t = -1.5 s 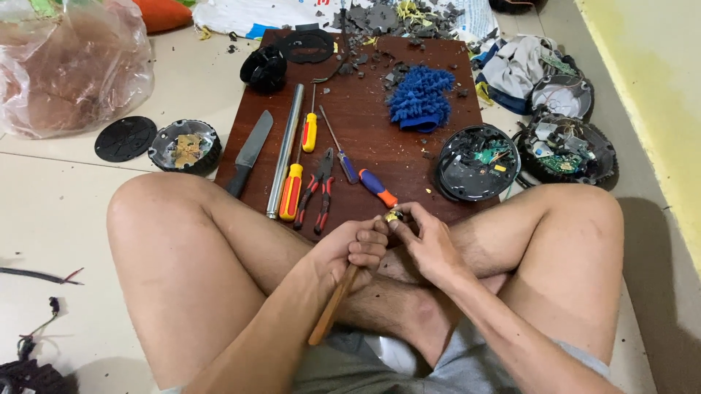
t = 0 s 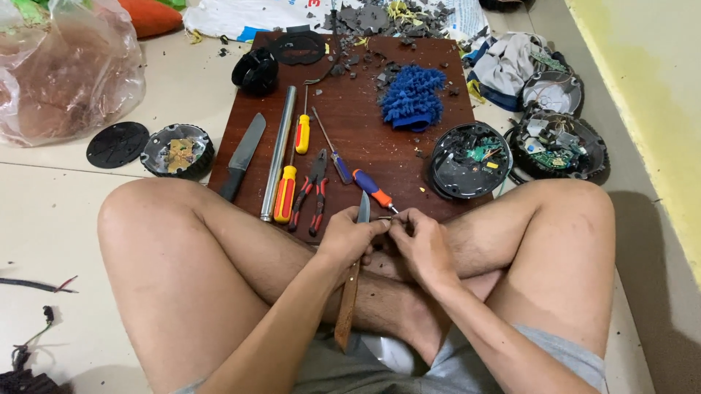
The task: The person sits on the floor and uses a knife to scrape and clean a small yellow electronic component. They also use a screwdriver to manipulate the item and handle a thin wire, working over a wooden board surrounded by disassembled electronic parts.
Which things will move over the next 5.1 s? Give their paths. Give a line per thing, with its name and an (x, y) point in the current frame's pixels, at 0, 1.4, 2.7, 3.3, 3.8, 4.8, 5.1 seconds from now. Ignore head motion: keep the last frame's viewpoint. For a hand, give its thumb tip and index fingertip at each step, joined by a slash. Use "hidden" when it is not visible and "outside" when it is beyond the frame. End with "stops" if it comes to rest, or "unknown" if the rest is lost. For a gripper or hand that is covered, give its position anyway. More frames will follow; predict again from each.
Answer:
wooden-handled knife: (353, 274) (350, 268) (360, 256) (360, 254) (364, 263) (360, 252) (360, 252)
small yellow and black transformer: (393, 220) (398, 221) (398, 208) (394, 212) (393, 222) (370, 219) (372, 215)
strip of yellow tape: hidden hidden (409, 209) (404, 213) (397, 220) (401, 212) (404, 209)
left hand: (389, 225)/(378, 222) (400, 224)/(384, 229) (369, 217)/(375, 204) (383, 222)/(377, 205) (399, 217)/(388, 222) (374, 214)/(375, 208) (372, 219)/(376, 210)
right hand: (390, 224)/(388, 223) (394, 228)/(390, 236) (413, 205)/(414, 213) (407, 210)/(408, 217) (401, 218)/(399, 228) (418, 208)/(419, 214) (422, 205)/(421, 214)

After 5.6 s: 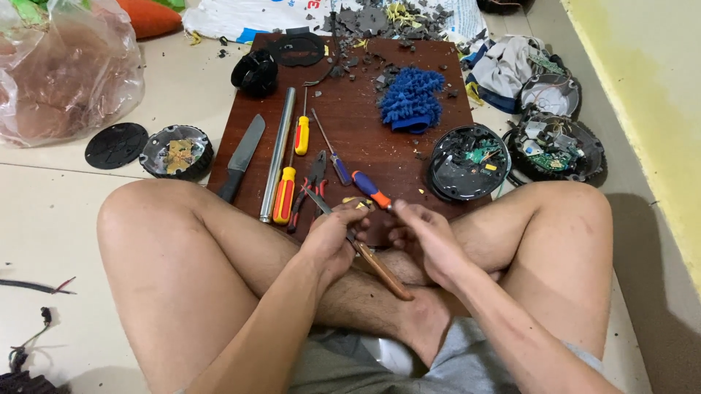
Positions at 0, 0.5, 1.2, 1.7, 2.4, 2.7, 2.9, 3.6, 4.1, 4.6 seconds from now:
small yellow and black transformer: (363, 207) (376, 215) (368, 214) (343, 199) (359, 198) (368, 206) (374, 211) (370, 204) (378, 211) (383, 213)
strip of yellow tape: (352, 200) (381, 198) (392, 202) (398, 204) (395, 72) (369, 69) stops
thin copper wire: hidden hidden hidden hidden hidden hidden (396, 192) hidden hidden (409, 197)
left hand: (368, 208)/(363, 202) (380, 215)/(379, 210) (373, 206)/(373, 209) (341, 195)/(346, 196) (354, 189)/(352, 205) (368, 196)/(363, 203) (382, 207)/(375, 206) (364, 196)/(367, 206) (373, 206)/(373, 211) (380, 208)/(377, 212)
right hand: (398, 206)/(396, 217) (381, 208)/(379, 219) (395, 207)/(388, 227) (406, 209)/(401, 218) (393, 117)/(392, 121) (379, 211)/(382, 231) (404, 189)/(400, 200) (481, 148)/(477, 160) (385, 208)/(384, 200) (431, 184)/(430, 183)

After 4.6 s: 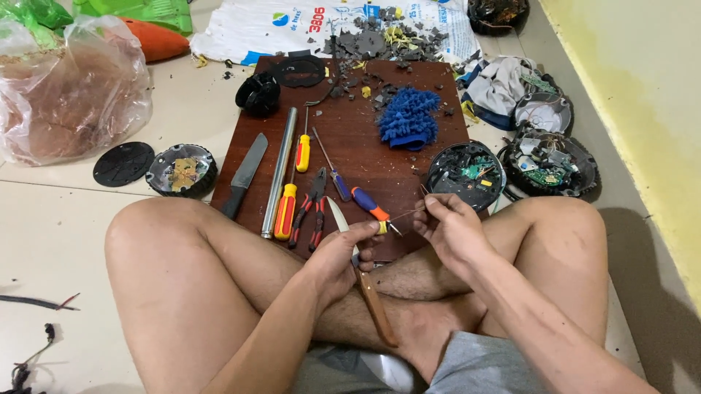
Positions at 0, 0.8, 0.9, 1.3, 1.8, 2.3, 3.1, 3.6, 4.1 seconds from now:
wooden-handled knife: (360, 273) (350, 261) (350, 259) (359, 269) stops
small yellow and black transformer: (381, 228) (356, 216) (352, 215) (377, 222) (381, 226) (383, 229) (392, 235) (377, 229) (378, 229)
thin copper wire: (407, 212) hidden hidden hidden (407, 233) (413, 264) (419, 277) (408, 221) (421, 219)
left hand: (379, 223)/(376, 227) (355, 211)/(353, 221) (348, 211)/(346, 217) (381, 227)/(377, 218) (382, 229)/(375, 221) (387, 228)/(383, 225) (395, 237)/(385, 237) (382, 223)/(374, 230) (380, 220)/(374, 228)
right hand: (428, 199)/(428, 198) (496, 171)/(499, 168) (536, 166)/(541, 156) (395, 206)/(396, 202) (385, 232)/(384, 223) (392, 225)/(389, 223) (394, 236)/(395, 234) (414, 217)/(423, 221) (438, 197)/(448, 197)

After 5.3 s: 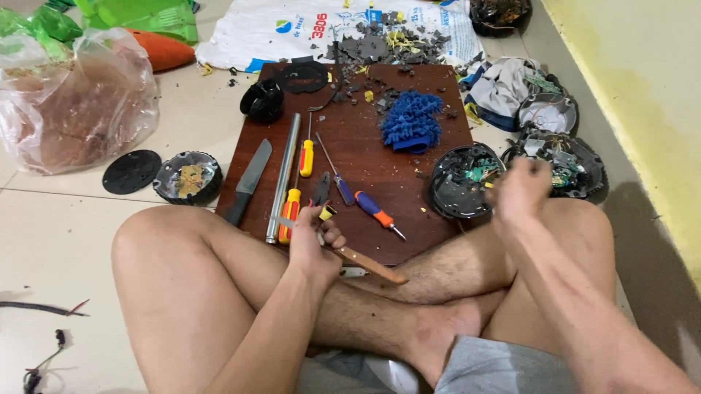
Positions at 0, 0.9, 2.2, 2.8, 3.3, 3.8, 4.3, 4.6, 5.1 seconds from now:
wooden-handled knife: (342, 252) (352, 275) (314, 188) stops
small yellow and black transformer: (326, 213) (387, 232) (361, 231) stops
thin copper wire: (487, 197) (406, 213) (373, 183) hidden hidden hidden hidden hidden hidden
left hand: (322, 207)/(319, 220) (392, 224)/(388, 232) (350, 150)/(334, 171) (374, 167)/(376, 182) (390, 201)/(389, 213) (360, 192)/(365, 208) (356, 166)/(367, 194) (411, 155)/(400, 176) (403, 171)/(398, 180)
right hand: (522, 160)/(521, 161) (438, 185)/(432, 191) (378, 175)/(388, 189) (354, 174)/(356, 185) (403, 158)/(363, 190) (396, 165)/(387, 176) (354, 170)/(354, 193) (403, 150)/(384, 175) (419, 161)/(388, 185)

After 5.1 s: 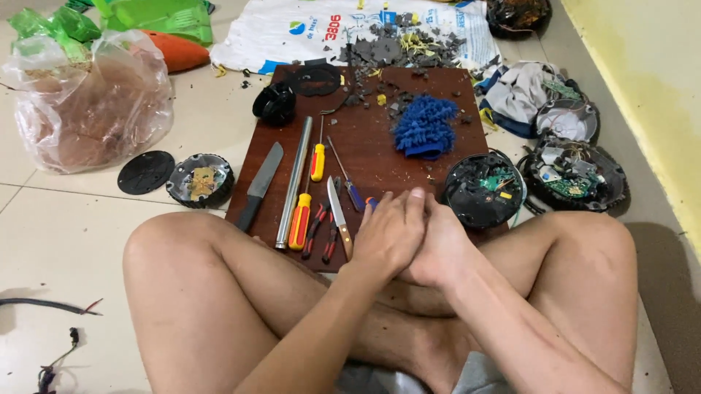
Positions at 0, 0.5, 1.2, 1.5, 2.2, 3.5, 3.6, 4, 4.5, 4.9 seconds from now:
left hand: (422, 189)/(414, 195) (432, 161)/(396, 173) (442, 184)/(414, 168) (383, 199)/(367, 206) (383, 232)/(385, 224) (276, 176)/(275, 175) (168, 159)/(171, 157) (181, 236)/(180, 215) (191, 228)/(185, 224) (186, 168)/(188, 180)
right hand: (437, 176)/(403, 198) (448, 200)/(418, 213) (428, 198)/(391, 205) (385, 246)/(371, 238) (389, 207)/(388, 220) (383, 246)/(382, 242) (379, 246)/(380, 242) (371, 253)/(380, 248) (364, 252)/(375, 248) (374, 249)/(378, 246)

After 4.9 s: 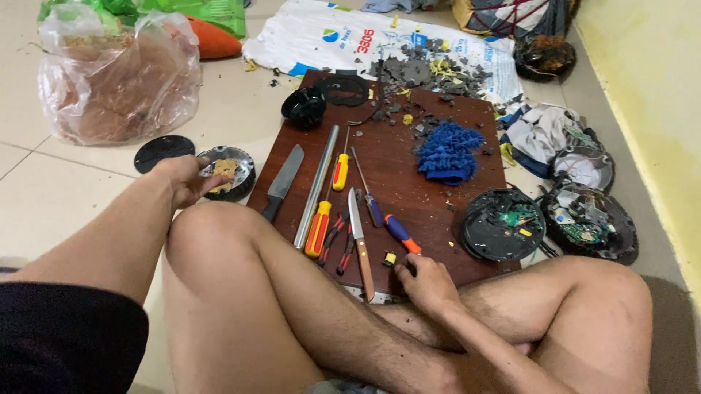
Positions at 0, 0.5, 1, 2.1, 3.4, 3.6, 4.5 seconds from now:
wooden-handled knife: (361, 243) (361, 243) (387, 249) (426, 302) (445, 313) (447, 310) (440, 311)
small yellow and black transformer: (390, 258) (390, 262) (429, 255) (439, 249) (444, 251) (445, 250) (440, 258)
left hand: (209, 159)/(208, 171) (353, 215)/(351, 215) (375, 259)/(369, 245) (406, 281)/(412, 272) (436, 293)/(436, 301) (437, 287)/(439, 298) (434, 282)/(439, 295)
right hand: (398, 268)/(399, 265) (389, 270)/(388, 252) (420, 261)/(434, 252) (453, 251)/(445, 240) (454, 253)/(451, 252) (455, 253)/(451, 252) (450, 261)/(444, 258)

